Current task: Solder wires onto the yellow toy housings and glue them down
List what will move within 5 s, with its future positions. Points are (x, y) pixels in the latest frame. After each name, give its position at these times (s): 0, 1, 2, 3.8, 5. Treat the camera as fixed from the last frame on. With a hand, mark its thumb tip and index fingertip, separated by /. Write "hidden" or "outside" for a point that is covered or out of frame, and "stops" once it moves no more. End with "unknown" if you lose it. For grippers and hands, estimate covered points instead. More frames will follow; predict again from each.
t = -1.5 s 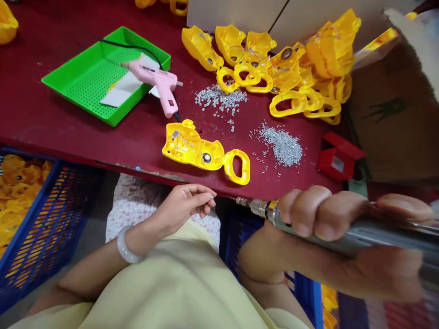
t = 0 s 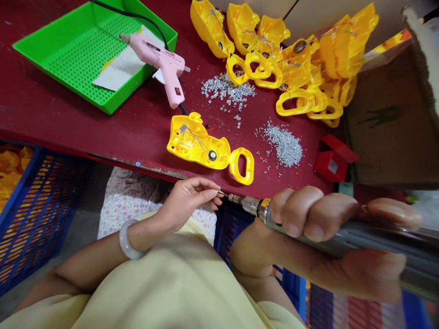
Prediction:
gray electric screwdriver: (350, 241) (343, 136) (416, 92) outside (387, 235)
left hand: (223, 192)/(218, 190) (212, 158)/(222, 130) (206, 162)/(216, 131) unknown
right hand: (383, 252)/(393, 218) (309, 114)/(314, 110) (285, 106)/(288, 100) (369, 176)/(400, 165) unknown

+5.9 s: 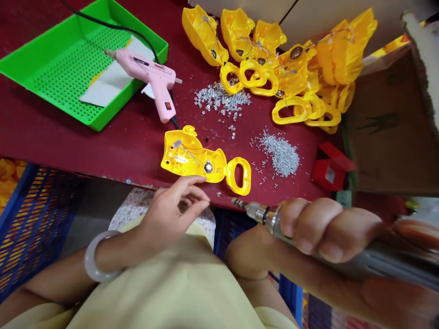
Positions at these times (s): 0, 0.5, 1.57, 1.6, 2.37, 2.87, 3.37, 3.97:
yellow toy housing with loop handle: (206, 163) (211, 162) (212, 164) (212, 164) (213, 175) (216, 174) (210, 156) (205, 174)
gray electric screwdriver: (342, 227) (327, 194) (319, 196) (327, 199) outside stops
left hand: (209, 198)/(209, 183) (207, 175)/(218, 149) (207, 172)/(216, 153) (206, 173)/(216, 154) (198, 181)/(207, 176) (206, 150)/(208, 134) (200, 148)/(203, 133) (190, 144)/(200, 139)

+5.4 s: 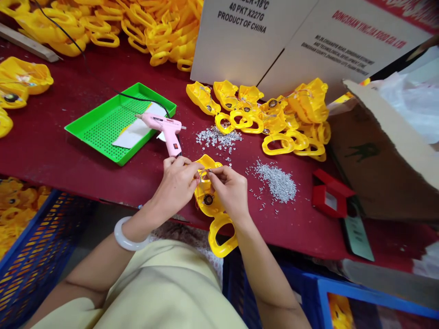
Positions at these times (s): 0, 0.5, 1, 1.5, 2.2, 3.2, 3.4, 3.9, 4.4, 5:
left hand: (195, 175)/(203, 168) (191, 166)/(197, 167) (196, 177)/(198, 175) (200, 174)/(201, 179) (198, 173)/(198, 178) (199, 170)/(199, 174) (199, 171)/(199, 175) (197, 170)/(197, 175) (208, 185)/(205, 185) (188, 161)/(185, 165)
right hand: (209, 174)/(208, 175) (209, 174)/(208, 176) (211, 171)/(210, 175) (207, 174)/(209, 165) (215, 173)/(211, 165) (205, 182)/(203, 178) (205, 183)/(202, 183) (208, 177)/(209, 182) (208, 175)/(211, 181) (207, 178)/(207, 188)

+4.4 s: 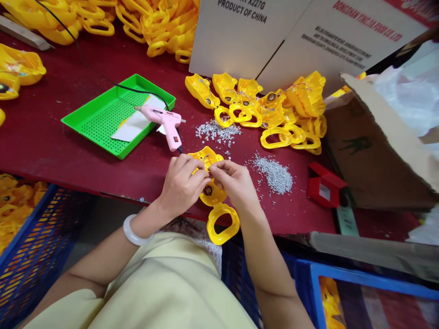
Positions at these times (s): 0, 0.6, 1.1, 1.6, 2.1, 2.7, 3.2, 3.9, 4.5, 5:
yellow toy housing with loop handle: (211, 193) (210, 192) (209, 190) (210, 190) (208, 196) (219, 199) (217, 195) stops
gray electric screwdriver: (381, 252) (381, 252) (381, 252) (381, 252) (381, 252) outside outside outside hidden hidden
left hand: (209, 176)/(206, 177) (189, 153)/(186, 157) (181, 150)/(179, 150) (206, 168)/(209, 167) (214, 169)/(219, 169) (231, 178)/(238, 171) (247, 171)/(248, 175) (245, 177)/(241, 177) (239, 204)/(240, 199) (231, 200)/(240, 203)
right hand: (208, 167)/(211, 173) (208, 170)/(207, 180) (205, 156)/(204, 160) (212, 166)/(211, 172) (438, 251)/(426, 230) (362, 191)/(369, 197) (370, 227)/(387, 230) (335, 167)/(341, 169) (388, 240)/(409, 228) (406, 246)/(418, 222)

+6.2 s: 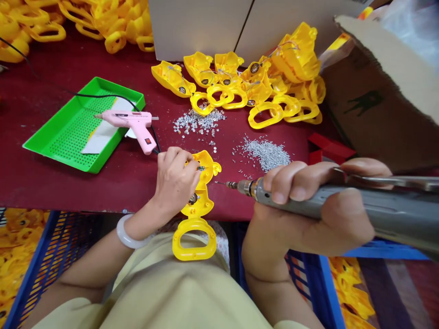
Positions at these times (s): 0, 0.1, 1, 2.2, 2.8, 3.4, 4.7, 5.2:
yellow toy housing with loop handle: (198, 200) (198, 200) (197, 203) (201, 203) (197, 203) (211, 196) (209, 188) (213, 183)
gray electric screwdriver: hidden hidden (265, 166) (305, 138) (376, 222) (357, 228) stops
left hand: (197, 168)/(197, 169) (196, 171)/(196, 171) (195, 172)/(195, 175) (198, 170)/(197, 174) (183, 162)/(186, 166) (178, 175)/(183, 171) (178, 180)/(183, 171) (183, 182)/(182, 179)
right hand: (332, 191)/(355, 170) (323, 178)/(347, 163) (235, 151)/(242, 147) (213, 152)/(222, 140) (333, 195)/(351, 186) (231, 206)/(234, 189) (212, 187)/(202, 183) (230, 203)/(226, 195)

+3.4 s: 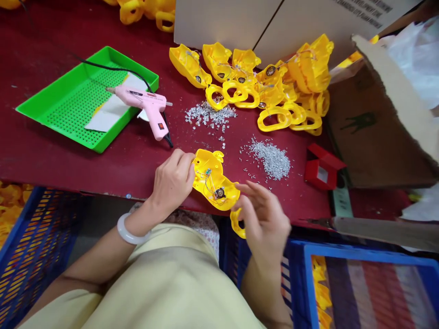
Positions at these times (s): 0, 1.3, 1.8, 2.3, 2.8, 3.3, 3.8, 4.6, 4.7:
yellow toy housing with loop handle: (218, 189) (216, 181) (223, 177) (228, 175) (229, 175) (228, 173) (225, 173) stops
left hand: (190, 164)/(194, 161) (188, 169)/(195, 161) (195, 172)/(193, 168) (225, 183)/(220, 184) (217, 167)/(218, 172) (217, 170)/(218, 173) (215, 167)/(219, 169) (202, 172)/(212, 174) (205, 182)/(213, 180)
right hand: (243, 200)/(247, 184) (222, 181)/(211, 176) (237, 198)/(235, 189) (236, 196)/(226, 187) (242, 194)/(237, 190) (231, 202)/(230, 196) (224, 203)/(219, 201) (231, 188)/(230, 190) (229, 181)/(229, 183)

